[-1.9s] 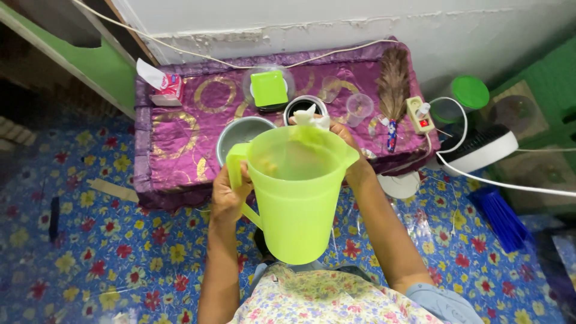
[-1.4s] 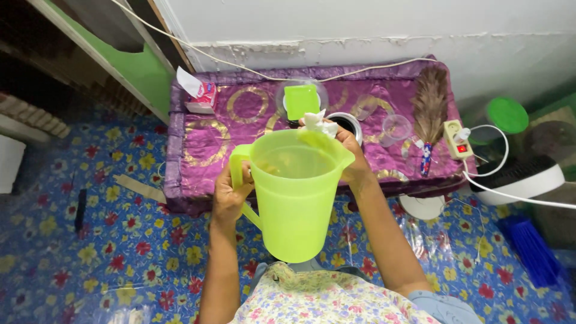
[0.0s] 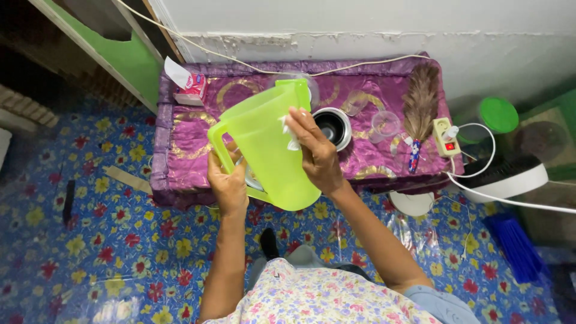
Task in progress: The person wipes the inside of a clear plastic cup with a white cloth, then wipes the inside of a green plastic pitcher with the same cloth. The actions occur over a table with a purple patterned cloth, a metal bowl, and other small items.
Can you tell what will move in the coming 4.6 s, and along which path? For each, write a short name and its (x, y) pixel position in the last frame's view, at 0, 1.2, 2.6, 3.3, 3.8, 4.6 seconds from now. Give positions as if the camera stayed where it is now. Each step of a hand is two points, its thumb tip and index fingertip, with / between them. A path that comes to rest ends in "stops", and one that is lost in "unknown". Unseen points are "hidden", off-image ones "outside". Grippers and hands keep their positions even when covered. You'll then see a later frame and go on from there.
green plastic pitcher: (270, 147) (320, 208) (251, 144) (251, 108) (267, 98) (255, 90)
crumpled white wiping cloth: (292, 131) (344, 163) (271, 138) (242, 108) (276, 71) (272, 129)
left hand: (250, 158)/(235, 158) (279, 210)/(270, 206) (224, 153)/(209, 147) (235, 119)/(233, 120) (249, 99)/(247, 101) (223, 100)/(227, 103)
right hand: (299, 134)/(284, 120) (354, 175)/(353, 166) (283, 145)/(268, 129) (249, 122)/(234, 118) (289, 77)/(277, 64) (279, 134)/(268, 131)

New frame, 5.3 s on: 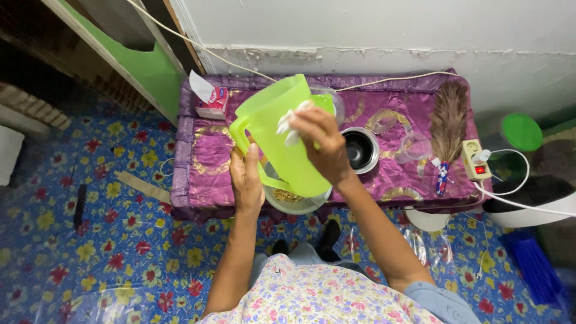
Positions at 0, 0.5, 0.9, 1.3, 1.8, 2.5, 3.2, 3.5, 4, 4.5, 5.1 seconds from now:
green plastic pitcher: (286, 137) (276, 153) (280, 148) (302, 134) (311, 131) (330, 181) (304, 174) (310, 180) (303, 164) (297, 170) (312, 167)
crumpled white wiping cloth: (292, 124) (303, 128) (285, 146) (281, 152) (320, 111) (326, 126) (332, 119) (315, 129) (322, 131) (322, 148) (336, 138)
left hand: (255, 143)/(254, 135) (248, 154)/(247, 150) (270, 152)/(265, 158) (251, 137)/(274, 129) (301, 133)/(294, 137) (270, 147)/(284, 162) (273, 157)/(274, 158) (281, 162)/(279, 168) (281, 150)/(276, 155) (267, 154)/(263, 162) (254, 155)/(262, 166)
right hand: (301, 126)/(290, 121) (305, 132)/(302, 119) (293, 149)/(284, 142) (289, 156)/(277, 154) (328, 115)/(320, 108) (345, 122)/(346, 109) (348, 123)/(336, 117) (322, 137)/(315, 142) (335, 136)/(324, 129) (345, 148)/(332, 153) (337, 151)/(337, 142)

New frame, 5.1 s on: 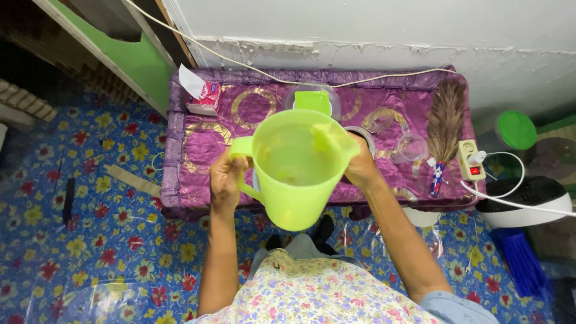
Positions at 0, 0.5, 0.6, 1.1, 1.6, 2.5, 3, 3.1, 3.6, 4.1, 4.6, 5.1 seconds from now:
green plastic pitcher: (297, 168) (287, 175) (279, 165) (267, 150) (265, 148) (334, 196) (355, 223) (344, 216) (335, 231) (300, 214) (294, 205) (304, 189)
crumpled white wiping cloth: (323, 138) (305, 156) (323, 155) (288, 144) (280, 178) (383, 203) (402, 213) (397, 227) (348, 202) (325, 162) (308, 146) (345, 175)
left hand: (236, 157)/(246, 167) (217, 157)/(234, 164) (212, 151)/(229, 161) (223, 152)/(232, 146) (230, 155)/(237, 147) (281, 209)/(289, 208) (291, 222)/(303, 219) (274, 217)/(286, 219) (272, 199)/(286, 198) (244, 183)/(263, 176) (240, 168)/(250, 178) (243, 169)/(255, 176)
right hand: (325, 150)/(324, 141) (313, 155)/(310, 147) (316, 154)/(314, 143) (294, 148)/(284, 139) (286, 180)/(275, 179) (388, 206)/(381, 197) (399, 215)/(399, 202) (386, 226)/(385, 216) (350, 201)/(351, 189) (321, 179)/(318, 156) (312, 161)/(310, 147) (351, 180)/(347, 170)

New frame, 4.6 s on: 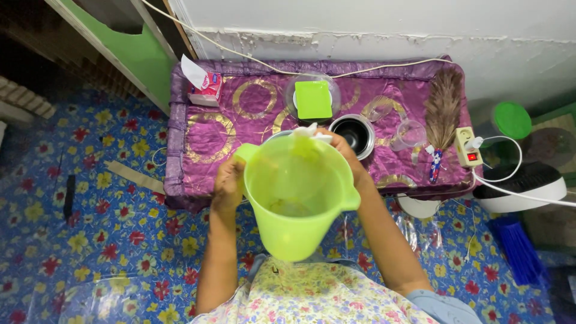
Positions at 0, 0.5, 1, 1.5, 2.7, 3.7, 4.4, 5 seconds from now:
green plastic pitcher: (296, 194) (305, 178) (344, 203) (367, 220) (322, 154) (342, 195) (345, 203) (326, 181)
crumpled white wiping cloth: (308, 136) (346, 163) (355, 208) (350, 224) (304, 184) (347, 201) (383, 200) (366, 180)
left hand: (241, 158)/(251, 168) (244, 159)/(257, 167) (315, 203)/(312, 189) (342, 225)/(336, 209) (271, 156)/(295, 146) (309, 203)/(319, 201) (307, 224)/(301, 203) (260, 181)/(272, 187)
right hand: (312, 151)/(310, 137) (352, 168)/(348, 158) (360, 210)/(350, 209) (358, 229)/(348, 228) (311, 195)/(299, 192) (354, 202)/(343, 198) (385, 205)/(385, 194) (353, 184)/(351, 178)

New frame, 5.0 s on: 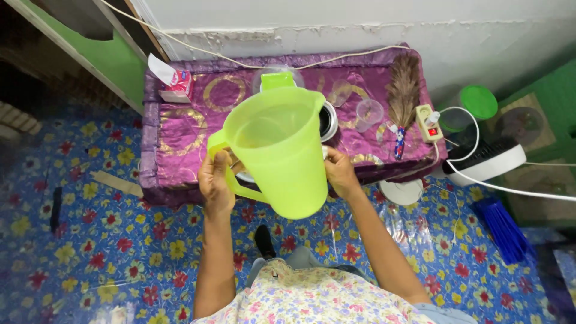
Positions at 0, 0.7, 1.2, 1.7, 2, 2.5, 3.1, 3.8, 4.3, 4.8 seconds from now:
green plastic pitcher: (281, 151) (261, 171) (233, 161) (257, 139) (254, 92) (263, 82) (248, 97) (224, 112) (226, 113) (269, 137)
crumpled white wiping cloth: (324, 153) (289, 140) (265, 131) (285, 98) (289, 87) (267, 81) (234, 85) (230, 98) (267, 107) (317, 138)
left hand: (217, 152)/(230, 160) (204, 138)/(229, 131) (177, 132)/(196, 131) (197, 117)/(209, 129) (213, 92)/(219, 92) (244, 85)/(242, 83) (225, 97)/(226, 97) (191, 113)/(194, 108) (180, 125)/(187, 118) (210, 145)/(220, 157)
right hand: (312, 157)/(310, 152) (280, 137)/(278, 129) (269, 137)/(265, 126) (278, 108)/(276, 96) (295, 96)/(291, 80) (276, 82)/(264, 79) (241, 93)/(230, 92) (242, 100)/(228, 90) (274, 114)/(265, 97) (313, 141)/(308, 133)

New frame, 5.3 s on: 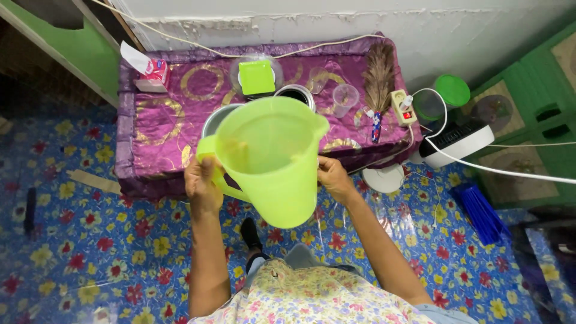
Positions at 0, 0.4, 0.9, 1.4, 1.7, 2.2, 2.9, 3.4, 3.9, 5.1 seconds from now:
green plastic pitcher: (273, 160) (295, 193) (279, 189) (245, 155) (209, 127) (216, 118) (249, 129) (268, 142) (262, 142) (186, 89)
crumpled white wiping cloth: (306, 163) (307, 161) (274, 139) (242, 118) (248, 93) (261, 85) (293, 125) (294, 122) (257, 132) (201, 84)
left hand: (203, 158)/(218, 167) (232, 178)/(246, 169) (214, 166)/(235, 165) (179, 136)/(205, 129) (139, 116)/(158, 128) (170, 116)/(180, 117) (188, 136)/(202, 143) (218, 145)/(228, 157) (225, 145)/(229, 143) (137, 101)/(149, 104)
right hand: (301, 171)/(300, 163) (301, 179)/(296, 174) (275, 164)/(265, 163) (243, 122)/(238, 122) (247, 100)/(247, 84) (273, 89)/(260, 81) (292, 130)/(286, 117) (300, 128)/(294, 112) (262, 138)/(248, 133) (206, 91)/(193, 80)

